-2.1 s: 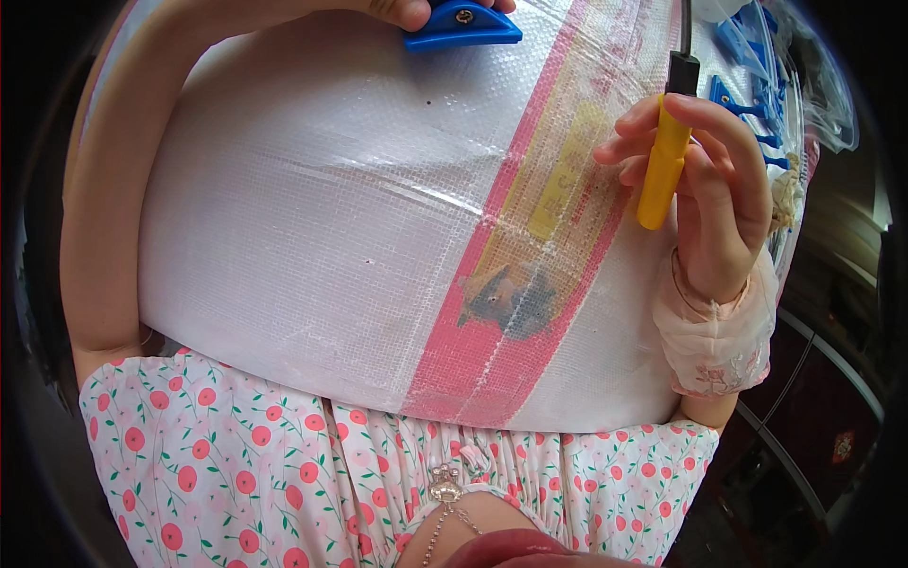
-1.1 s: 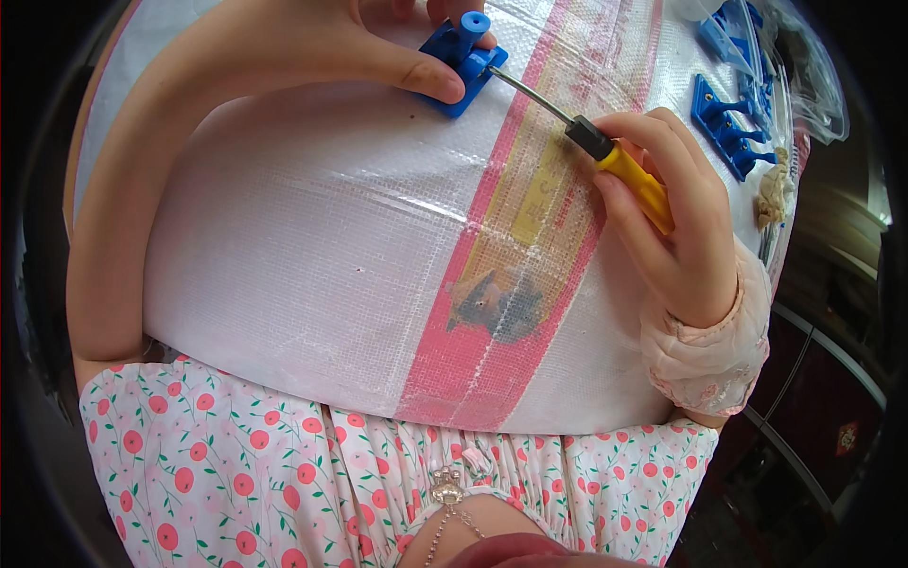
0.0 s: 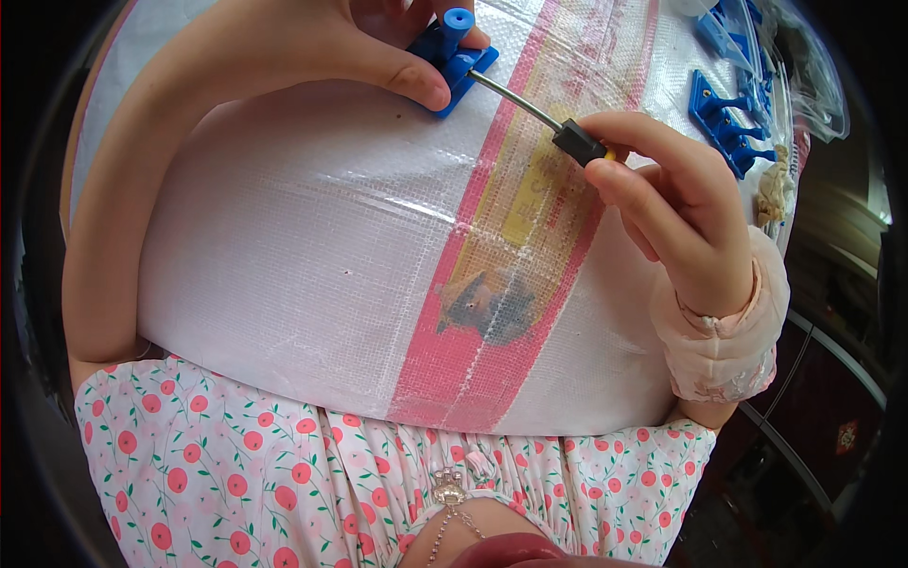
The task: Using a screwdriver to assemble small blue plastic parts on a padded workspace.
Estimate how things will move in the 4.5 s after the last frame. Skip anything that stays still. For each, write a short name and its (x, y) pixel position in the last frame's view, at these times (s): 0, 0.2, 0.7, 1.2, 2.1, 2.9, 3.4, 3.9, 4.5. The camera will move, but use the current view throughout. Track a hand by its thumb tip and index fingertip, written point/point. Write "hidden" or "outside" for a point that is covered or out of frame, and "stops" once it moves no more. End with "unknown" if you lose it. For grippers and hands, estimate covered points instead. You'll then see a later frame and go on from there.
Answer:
yellow-handled screwdriver: (585, 145) (580, 149) (580, 145) (589, 150) (558, 211) (523, 91) (854, 198) (784, 164) (773, 155)
blue plastic lever part: (451, 65) (455, 58) (452, 53) (451, 52) (465, 63) (480, 140) (810, 166) (748, 165) (736, 163)
left hand: (439, 114)/(469, 60) (442, 111)/(478, 58) (430, 95)/(472, 44) (439, 89)/(474, 45) (454, 54)/(469, 54) (486, 133)/(505, 76) (476, 71)/(511, 44) (459, 72)/(497, 48) (433, 81)/(503, 62)
right hand: (597, 168)/(572, 117) (586, 171)/(556, 121) (599, 145)/(546, 130) (606, 154)/(564, 141) (569, 184)/(557, 141) (503, 121)/(510, 77) (825, 179)/(819, 160) (762, 167)/(757, 156) (753, 157)/(750, 140)

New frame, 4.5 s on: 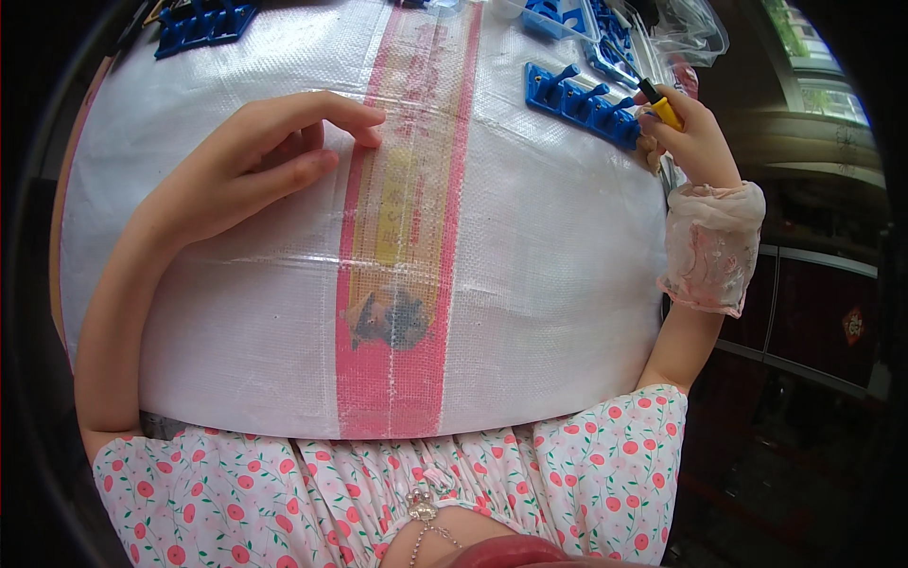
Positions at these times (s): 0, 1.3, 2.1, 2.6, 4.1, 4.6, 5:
yellow-handled screwdriver: (660, 105) (626, 90) (617, 81) (616, 85) (655, 76) stops
blue plastic lever part: (572, 101) (572, 101) (572, 101) (572, 101) (587, 71) stops
blue plastic lever part: (600, 115) (604, 114) (599, 112) (596, 114) (611, 89) stops
left hand: (322, 167)/(370, 132) (311, 166)/(361, 146) (305, 164)/(355, 143) (301, 164)/(351, 143) (315, 166)/(364, 152) unknown
right hand: (640, 117)/(634, 103) (613, 100)/(614, 74) (596, 94)/(595, 65) (595, 95)/(594, 74) (625, 79)/(626, 57) (620, 70)/(626, 51) (621, 72)/(627, 55)

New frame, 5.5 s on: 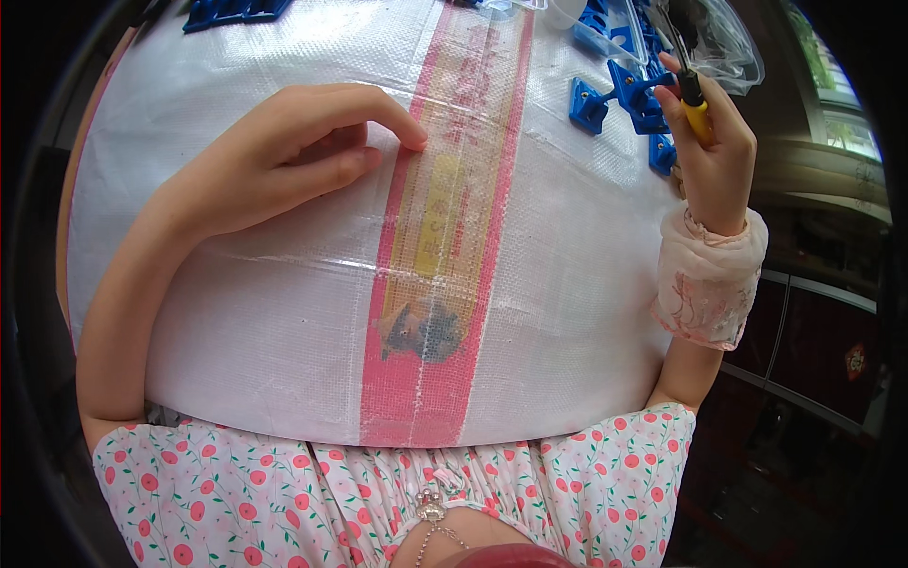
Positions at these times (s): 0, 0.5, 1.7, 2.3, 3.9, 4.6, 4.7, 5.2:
yellow-handled screwdriver: (692, 99) (710, 101) (707, 98) (701, 98) (543, 201) (711, 121) (707, 115) (689, 102)
blue plastic lever part: (627, 85) (636, 83) (632, 80) (612, 86) (487, 158) (407, 185) (398, 185) (375, 195)
blue plastic lever part: (648, 115) (649, 118) (646, 113) (644, 120) (510, 214) (662, 141) (663, 141) (630, 139)
left hand: (355, 159)/(403, 149) (365, 151)/(411, 145) (366, 149)/(414, 143) (368, 148)/(416, 142) (361, 202)/(449, 174) (380, 247)/(358, 220) (379, 249)/(335, 212) (362, 216)/(301, 209)
right hand: (656, 96)/(666, 71) (670, 89)/(683, 67) (668, 88)/(675, 63) (662, 91)/(669, 66) (536, 185)/(533, 150) (684, 126)/(691, 107) (679, 119)/(686, 102) (652, 106)/(664, 88)

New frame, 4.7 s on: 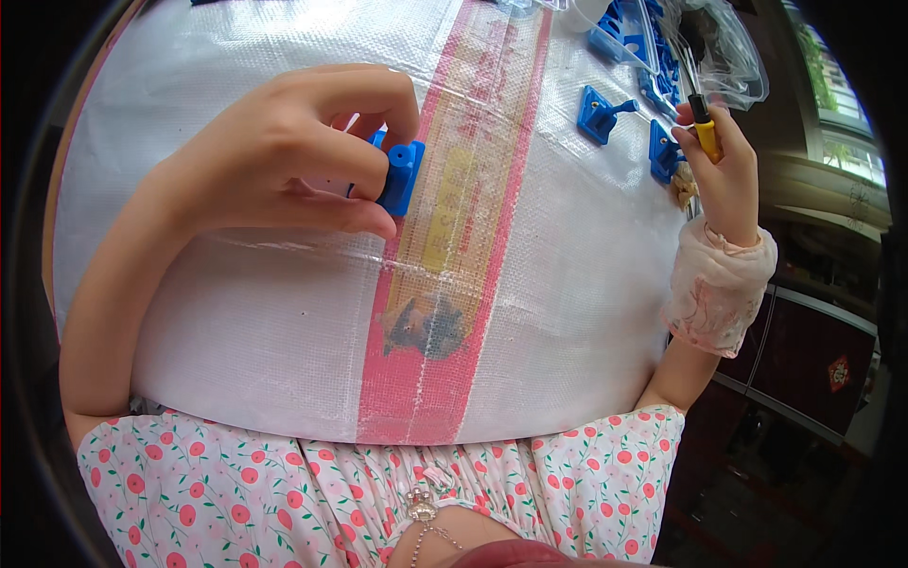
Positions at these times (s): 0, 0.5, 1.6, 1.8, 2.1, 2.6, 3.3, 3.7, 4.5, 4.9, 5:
yellow-handled screwdriver: (704, 121) (687, 107) (597, 190) (558, 140) (491, 145) (521, 152) (504, 168) (517, 137) (492, 135) (509, 136) (509, 136)
blue plastic lever part: (396, 176) (372, 185) (360, 150) (358, 118) (364, 116) (370, 119) (372, 115) (374, 93) (363, 81) (341, 91) (348, 99)
blue plastic lever part: (661, 143) (631, 136) stops
left hand: (374, 241)/(332, 201) (359, 206)/(296, 197) (351, 154)/(297, 161) (339, 115)/(294, 131) (342, 119)/(334, 86) (355, 138)/(369, 104) (340, 95)/(352, 75) (333, 83)/(347, 71) (338, 94)/(343, 68) (321, 113)/(364, 68) (321, 113)/(373, 65)
right hand: (676, 124)/(684, 106) (651, 109)/(664, 92) (531, 213)/(548, 183) (528, 195)/(533, 133) (523, 208)/(529, 127) (555, 219)/(563, 164) (542, 227)/(554, 178) (550, 204)/(561, 155) (529, 203)/(531, 160) (545, 199)/(549, 154) (544, 199)/(548, 155)

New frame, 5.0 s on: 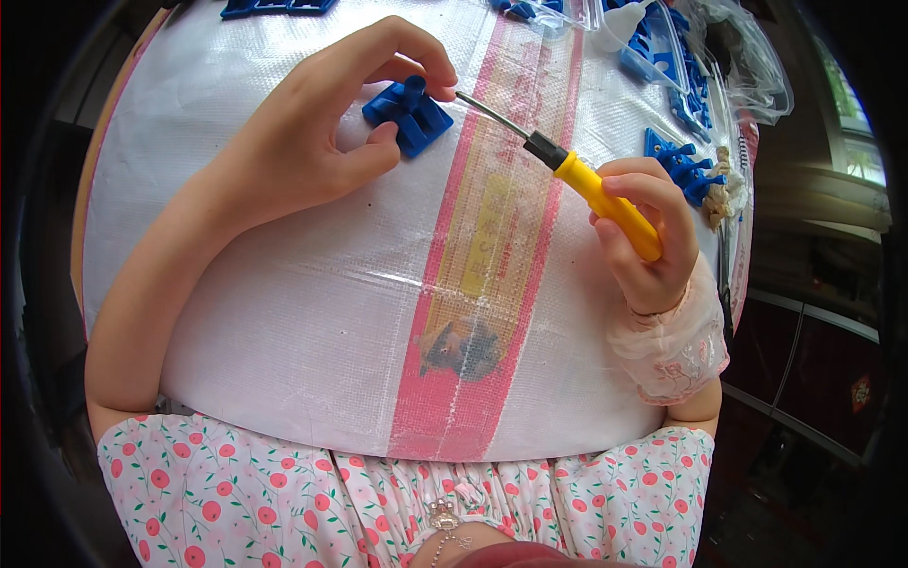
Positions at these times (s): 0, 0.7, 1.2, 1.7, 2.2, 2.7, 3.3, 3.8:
yellow-handled screwdriver: (562, 163) (537, 163) (537, 171) (538, 181) (548, 176) (544, 186) (548, 203) (542, 196)
blue plastic lever part: (409, 116) (401, 112) (402, 116) (427, 116) (428, 112) (431, 122) (441, 134) (436, 124)
left hand: (380, 127)/(436, 85) (371, 144)/(445, 84) (352, 145)/(436, 96) (389, 142)/(443, 70) (401, 136)/(444, 96) (392, 145)/(446, 110) (418, 182)/(432, 123) (405, 195)/(414, 103)
right hand: (591, 226)/(599, 185) (571, 214)/(577, 180) (570, 223)/(581, 193) (575, 233)/(588, 198) (580, 231)/(594, 200) (579, 236)/(589, 206) (581, 250)/(582, 232) (574, 235)/(573, 211)

